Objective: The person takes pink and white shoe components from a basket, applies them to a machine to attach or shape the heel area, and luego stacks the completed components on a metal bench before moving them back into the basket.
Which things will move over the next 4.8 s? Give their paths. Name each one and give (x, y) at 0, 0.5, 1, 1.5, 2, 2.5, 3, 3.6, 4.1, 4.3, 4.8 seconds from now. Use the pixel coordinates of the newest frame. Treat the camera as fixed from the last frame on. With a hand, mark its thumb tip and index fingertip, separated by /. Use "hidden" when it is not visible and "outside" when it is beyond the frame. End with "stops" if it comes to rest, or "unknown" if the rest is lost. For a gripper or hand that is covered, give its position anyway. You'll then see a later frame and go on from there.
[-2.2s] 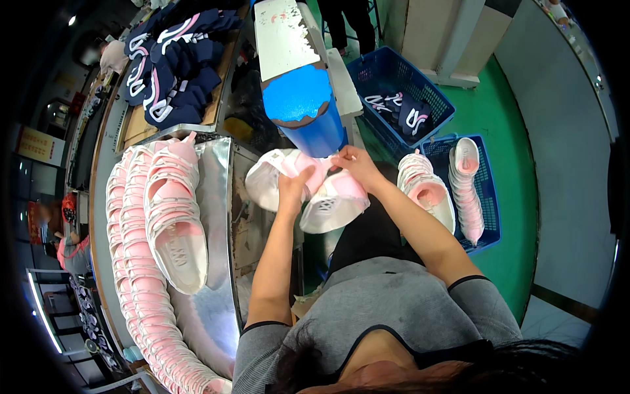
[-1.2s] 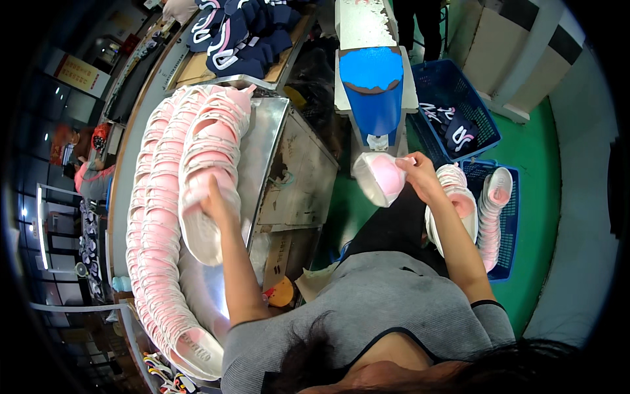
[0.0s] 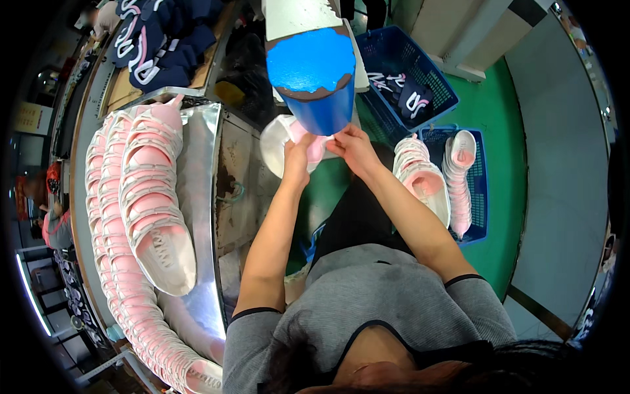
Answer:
pink and white shoe upper: (291, 143) (276, 205) (159, 267) (171, 263) stops
small bunch of pink and white shoe uppers: (426, 192) (419, 197) (409, 199) (354, 202) (321, 184) (308, 159) (323, 169) (280, 161) (306, 154) (306, 168) (190, 295)
small bunch of pink and white shoe uppers: hidden hidden hidden (417, 180) (417, 180) (417, 180) (417, 180) (417, 180) (417, 180) (417, 180) (403, 186)
left hand: (311, 132)/(315, 126) (272, 196)/(272, 186) (155, 214)/(156, 209) (314, 233)/(317, 212) (293, 176)/(304, 168) (309, 141)/(311, 134) (285, 146)/(293, 141) (315, 157)/(301, 142) (300, 130)/(306, 126) (292, 137)/(300, 133) (201, 287)/(186, 275)
right hand: (335, 128)/(337, 133) (420, 181)/(422, 159) (426, 166)/(432, 150) (361, 174)/(384, 144) (351, 154)/(350, 151) (331, 138)/(332, 140) (369, 122)/(366, 131) (331, 142)/(333, 143) (334, 117)/(335, 121) (371, 119)/(370, 119) (416, 161)/(421, 152)

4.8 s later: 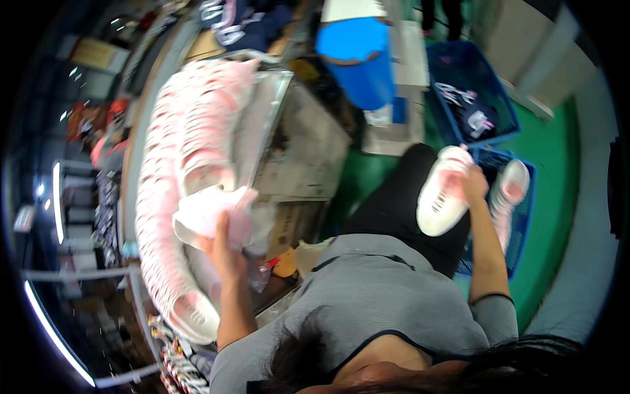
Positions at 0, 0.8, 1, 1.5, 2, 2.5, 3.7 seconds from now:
small bunch of pink and white shoe uppers: (212, 217) (199, 215) stops
small bunch of pink and white shoe uppers: (443, 194) (369, 179) (350, 180) (340, 142) (367, 145) (343, 160) (330, 182)
small bunch of pink and white shoe uppers: hidden (454, 176) (454, 176) (454, 176) (454, 176) (454, 176) (441, 183)
left hand: (223, 211)/(216, 200) (338, 203)/(350, 192) (370, 156)/(387, 157) (353, 131)/(361, 133) (358, 107)/(367, 111) (353, 159)/(358, 155) (329, 173)/(332, 170)
right hand: (463, 175)/(470, 168) (396, 166)/(435, 139) (389, 164)/(405, 140) (363, 145)/(374, 136) (385, 111)/(386, 119) (392, 137)/(393, 140) (451, 171)/(460, 154)

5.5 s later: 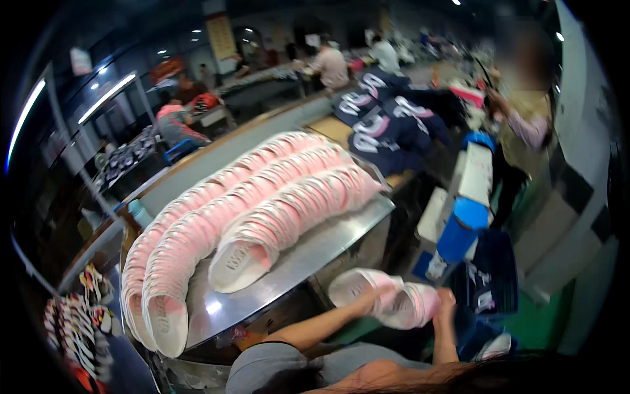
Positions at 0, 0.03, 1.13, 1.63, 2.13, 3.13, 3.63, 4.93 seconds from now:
small bunch of pink and white shoe uppers: (386, 298) (386, 293) (427, 280) (405, 288) (417, 265) (395, 276) (396, 250) (334, 287)
left hand: (390, 285)/(395, 286) (389, 281)/(393, 282) (419, 249)/(425, 252) (419, 291)/(416, 287) (421, 264)/(421, 258) (419, 287)/(416, 276) (420, 259)/(417, 252) (351, 290)/(351, 288)
right hand: (438, 288)/(437, 289) (433, 285)/(433, 285) (445, 261)/(441, 267) (439, 281)/(433, 281) (434, 270)/(433, 273) (433, 270)/(429, 276) (438, 268)/(439, 269) (411, 251)/(413, 242)

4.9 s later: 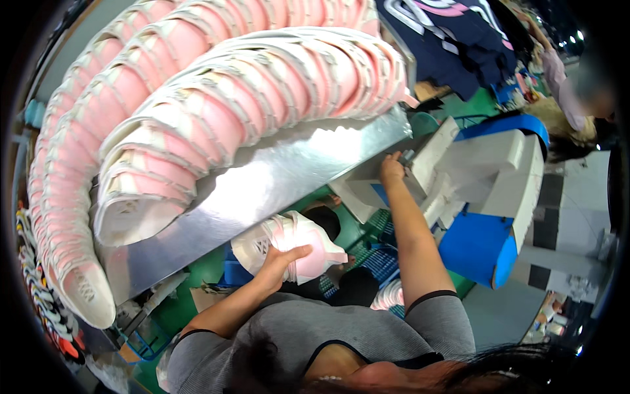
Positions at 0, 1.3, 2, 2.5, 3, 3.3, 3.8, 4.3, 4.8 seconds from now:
small bunch of pink and white shoe uppers: (287, 247) (126, 284) hidden hidden hidden hidden hidden hidden hidden
stack of nested pink and white shoe uppers: (246, 103) (228, 92) (208, 103) (505, 327) (396, 289) (371, 281) (375, 288) stops
left hand: (309, 249)/(308, 234) (137, 245)/(120, 235) (153, 209)/(134, 190) (475, 323)/(492, 306) (405, 293)/(418, 287) (377, 279)/(387, 267) (381, 298)/(386, 292) (181, 258)/(169, 256) (65, 230)/(65, 229)
right hand: (384, 168)/(390, 158) (342, 81)/(400, 49) (464, 135)/(518, 109) (459, 359)/(465, 367) (343, 318)/(342, 327) (336, 306)/(332, 317) (347, 298)/(348, 300) (365, 282)/(366, 275) (137, 138)/(148, 83)

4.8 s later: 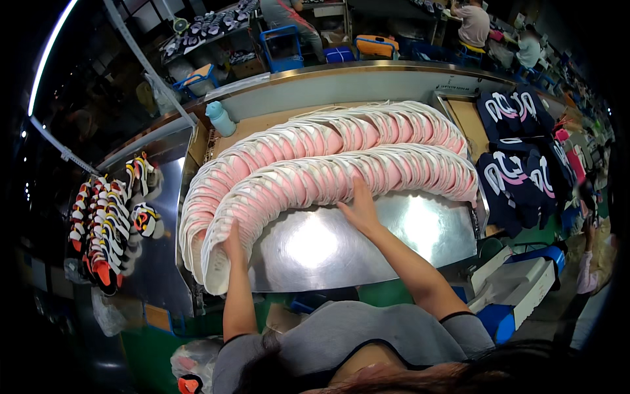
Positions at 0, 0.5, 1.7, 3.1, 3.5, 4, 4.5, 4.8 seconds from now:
stack of nested pink and white shoe uppers: (276, 187) (273, 190) outside (414, 387) stops
stack of nested pink and white shoe uppers: (423, 169) (423, 169) (423, 169) (423, 169) (423, 169) (396, 173) (392, 189) (322, 250)
left hand: (235, 222)/(225, 218) (239, 231)/(227, 228) (505, 374)/(514, 365) (417, 356)/(419, 349) (365, 233)/(347, 220) (390, 179)/(382, 172) (386, 200)/(376, 190) (320, 273)/(300, 259)
right hand: (341, 208)/(359, 182) (336, 187)/(354, 164) outside (401, 368)/(405, 367) (423, 326)/(429, 320) (457, 187)/(474, 183) (453, 193)/(464, 187) (401, 206)/(408, 186)

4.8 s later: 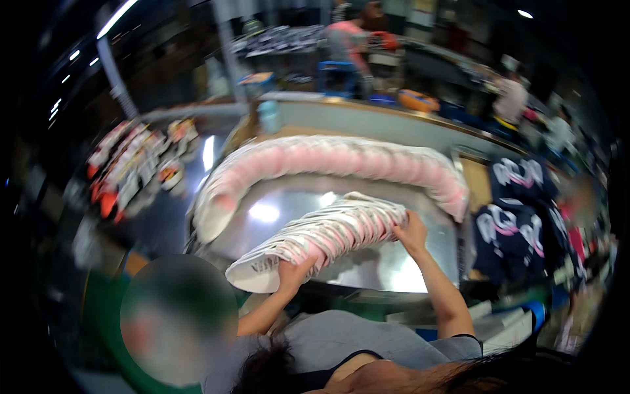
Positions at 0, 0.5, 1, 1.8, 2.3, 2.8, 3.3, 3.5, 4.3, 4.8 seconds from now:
stack of nested pink and white shoe uppers: (320, 239) (204, 284) (203, 265) (173, 252) (392, 206) outside outside outside hidden hidden
left hand: (312, 258)/(299, 244) (206, 303)/(193, 306) (203, 291)/(196, 294) (175, 299)/(164, 301) (273, 246)/(280, 240) outside outside outside (367, 325)/(369, 317) (230, 201)/(225, 204)
right hand: (395, 226)/(405, 212) (221, 228)/(218, 213) (223, 201)/(214, 187) (230, 209)/(220, 194) (463, 313)/(492, 305) outside outside outside (347, 383)/(349, 383) (347, 234)/(358, 222)

